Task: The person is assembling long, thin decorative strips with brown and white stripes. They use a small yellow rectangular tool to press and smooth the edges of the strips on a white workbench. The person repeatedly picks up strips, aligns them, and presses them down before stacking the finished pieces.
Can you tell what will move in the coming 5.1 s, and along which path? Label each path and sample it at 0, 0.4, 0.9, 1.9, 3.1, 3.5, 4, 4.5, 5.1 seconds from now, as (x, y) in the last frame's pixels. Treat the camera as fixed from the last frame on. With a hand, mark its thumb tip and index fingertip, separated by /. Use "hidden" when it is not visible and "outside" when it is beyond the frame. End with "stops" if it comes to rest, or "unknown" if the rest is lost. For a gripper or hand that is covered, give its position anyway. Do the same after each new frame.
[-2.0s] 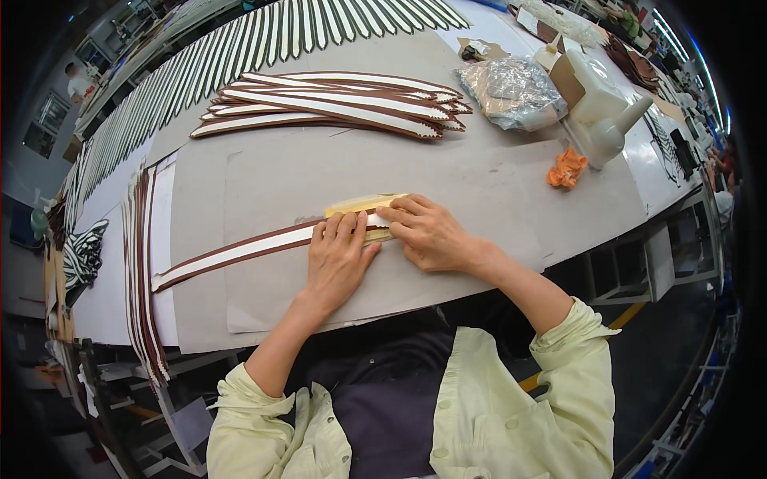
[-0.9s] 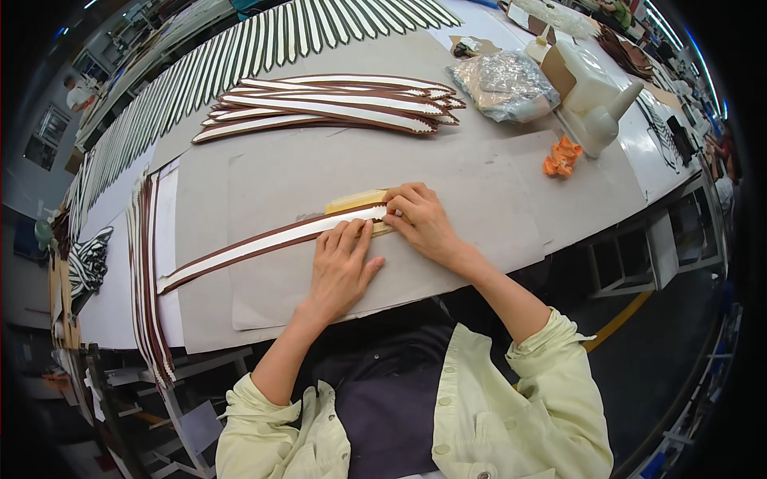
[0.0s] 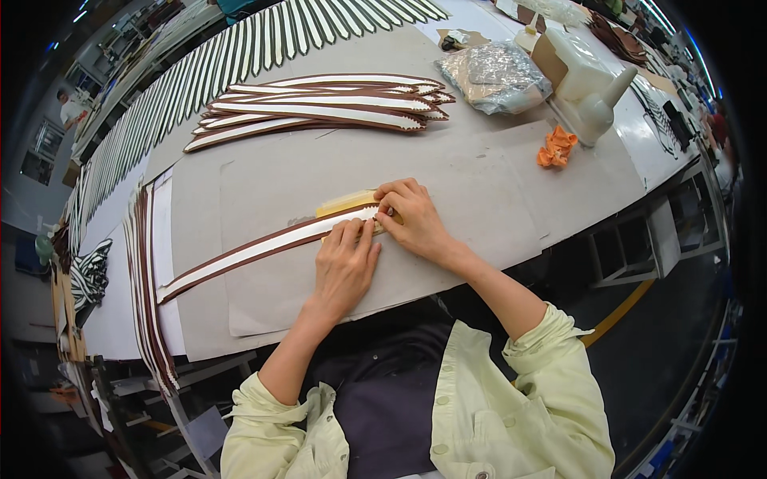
brown and white strip: (266, 245) (266, 245) (267, 245) (273, 243) (270, 244) (268, 246) (264, 247) (258, 250) (133, 217)
left hand: (376, 249)/(370, 221) (380, 250)/(372, 220) (379, 246)/(377, 220) (385, 243)/(384, 214) (386, 238)/(383, 209) (378, 233)/(382, 210) (365, 250)/(362, 222) (318, 232)/(309, 216) unknown
right hand: (381, 217)/(386, 214) (384, 217)/(388, 214) (385, 213)/(389, 211) (390, 200)/(390, 196) (408, 233)/(395, 206) (402, 231)/(391, 210) (396, 241)/(381, 221) (398, 236)/(381, 219) (304, 249)/(298, 230)

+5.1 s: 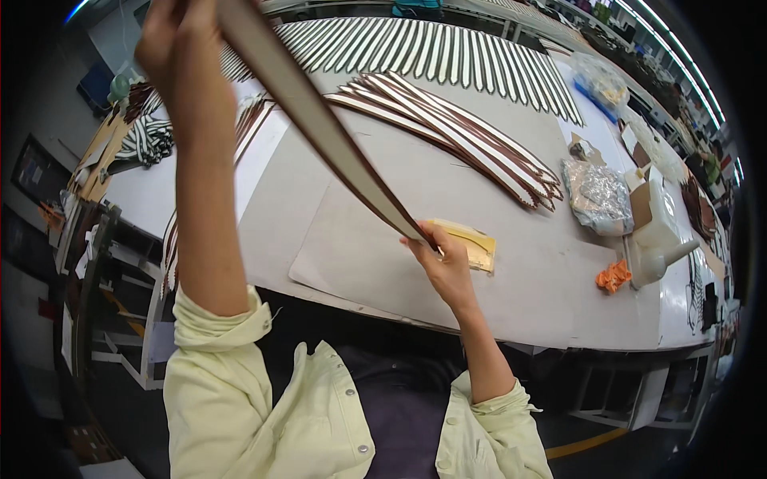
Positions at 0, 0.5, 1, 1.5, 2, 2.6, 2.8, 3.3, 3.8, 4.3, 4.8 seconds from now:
brown and white strip: (314, 117) (357, 227) (375, 227) (386, 223) (387, 223) (382, 225) (375, 229) (379, 221) stops
left hand: outside (450, 255)/(451, 231) (457, 244)/(455, 238) (454, 241)/(452, 236) (455, 242)/(455, 236) (443, 253)/(449, 231) (438, 253)/(447, 238) (427, 247)/(438, 236) (465, 243)/(472, 235) (459, 243)/(470, 240) (452, 249)/(471, 242)
right hand: (407, 244)/(409, 226) (462, 248)/(462, 246) (477, 286)/(481, 266) (465, 288)/(473, 261) (463, 287)/(472, 263) (467, 285)/(475, 260) (467, 285)/(476, 261) (471, 280)/(477, 259) (470, 266)/(476, 256) (471, 266)/(474, 256) (470, 274)/(474, 256)

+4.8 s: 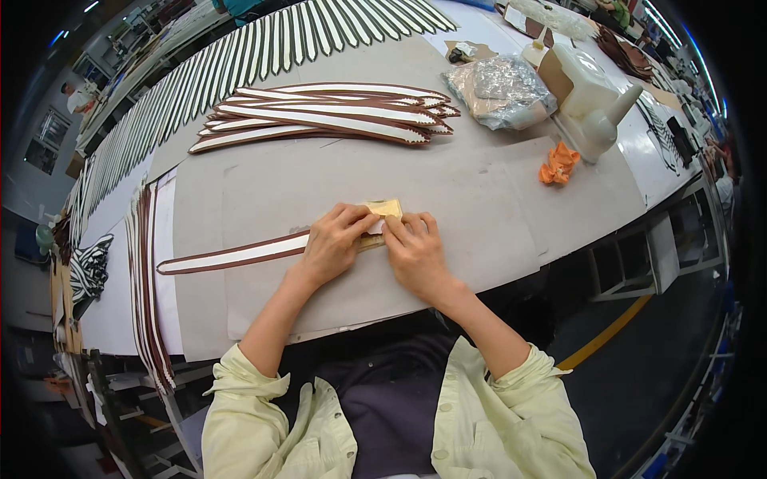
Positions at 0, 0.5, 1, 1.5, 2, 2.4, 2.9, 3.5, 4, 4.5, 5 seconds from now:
left hand: (361, 231)/(375, 215) (364, 236)/(374, 213) (366, 236)/(368, 217) (364, 236)/(361, 218) (361, 236)/(359, 218) (361, 236)/(360, 219) (357, 234)/(355, 219) (373, 258)/(365, 233) (374, 261)/(364, 233) (382, 264)/(370, 233) (382, 256)/(374, 228)
right hand: (393, 245)/(386, 226) (395, 246)/(388, 224) (391, 247)/(384, 226) (388, 244)/(378, 229) (383, 243)/(373, 232) (391, 246)/(382, 233) (380, 235)/(381, 228) (374, 228)/(378, 224) (379, 224)/(384, 220) (378, 224)/(383, 216) (388, 225)/(391, 220)

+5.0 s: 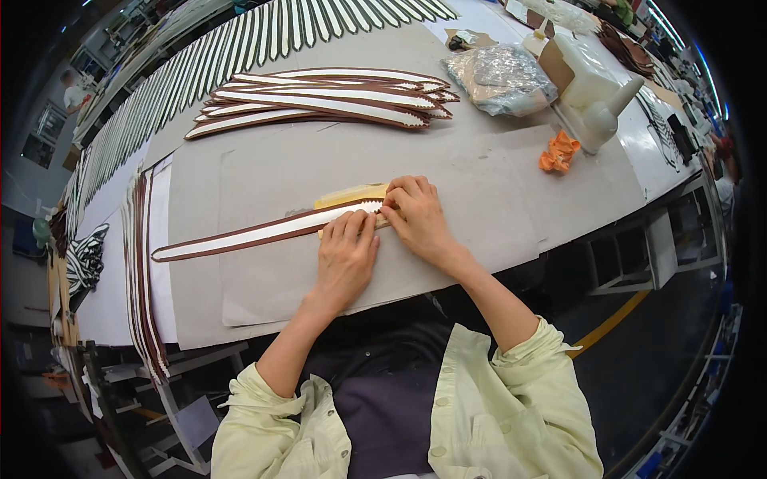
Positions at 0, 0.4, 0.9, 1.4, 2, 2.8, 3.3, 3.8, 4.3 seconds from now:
brown and white strip: (267, 232) (269, 232) (269, 231) (269, 232) (267, 232) (258, 236) (247, 241) (261, 107) hidden
left hand: (380, 242)/(373, 213) (383, 242)/(377, 214) (383, 243)/(380, 214) (383, 239)/(383, 210) (375, 242)/(373, 216) (314, 237)/(303, 211) (307, 238)/(299, 215) (191, 149)/(177, 115) (167, 276)/(157, 275)
right hand: (387, 210)/(390, 206) (386, 207)/(391, 207) (387, 206)/(393, 206) (405, 227)/(391, 207) (399, 232)/(390, 210) (399, 229)/(392, 208) (355, 223)/(338, 200) (402, 110)/(388, 99) (412, 166)/(406, 154)

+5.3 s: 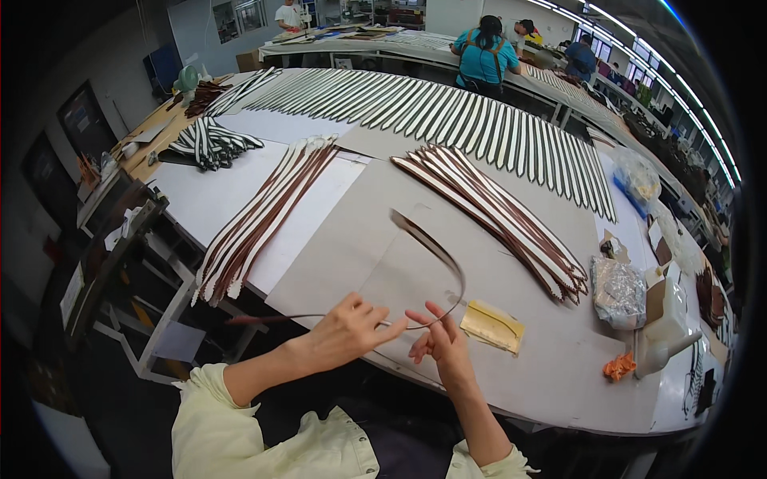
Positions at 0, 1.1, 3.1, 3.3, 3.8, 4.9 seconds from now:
brown and white strip: (407, 328) (382, 269) (442, 293) (438, 293) (433, 295) (426, 291)
left hand: (374, 328)/(399, 318) (306, 213)/(333, 195) (480, 331)/(490, 314) (478, 333)/(489, 314) (472, 325)/(487, 317) (500, 328)/(506, 323)
right hand: (435, 320)/(427, 305) (445, 332)/(454, 314) (491, 360)/(503, 340) (494, 359)/(505, 339) (496, 359)/(508, 337) (499, 350)/(504, 337)

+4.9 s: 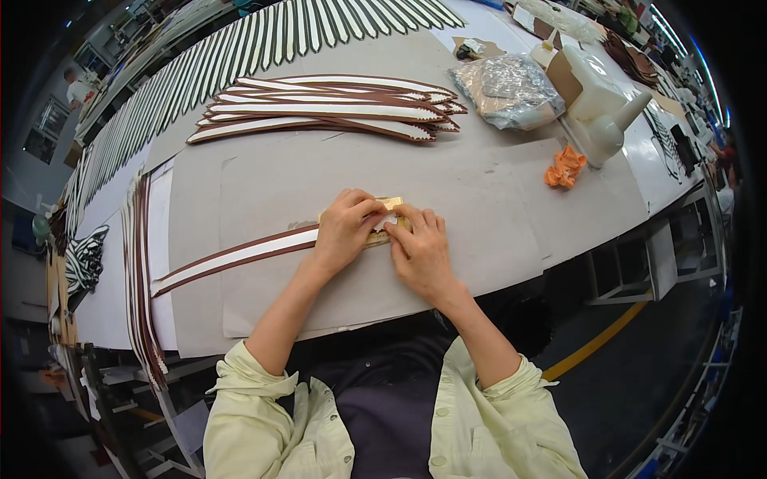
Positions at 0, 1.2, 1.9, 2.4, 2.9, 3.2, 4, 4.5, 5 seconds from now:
left hand: (379, 218)/(382, 209) (358, 228)/(374, 211) (351, 234)/(369, 216) (351, 236)/(370, 213) (354, 239)/(372, 214) (356, 237)/(372, 213) (349, 263)/(368, 229) (358, 261)/(375, 230) (360, 262)/(379, 229)
right hand: (394, 241)/(389, 225) (394, 248)/(387, 225) (390, 247)/(384, 230) (392, 246)/(386, 225) (393, 246)/(387, 224) (392, 246)/(384, 226) (381, 227)/(385, 225) (385, 227)/(390, 226) (387, 221)/(392, 218)

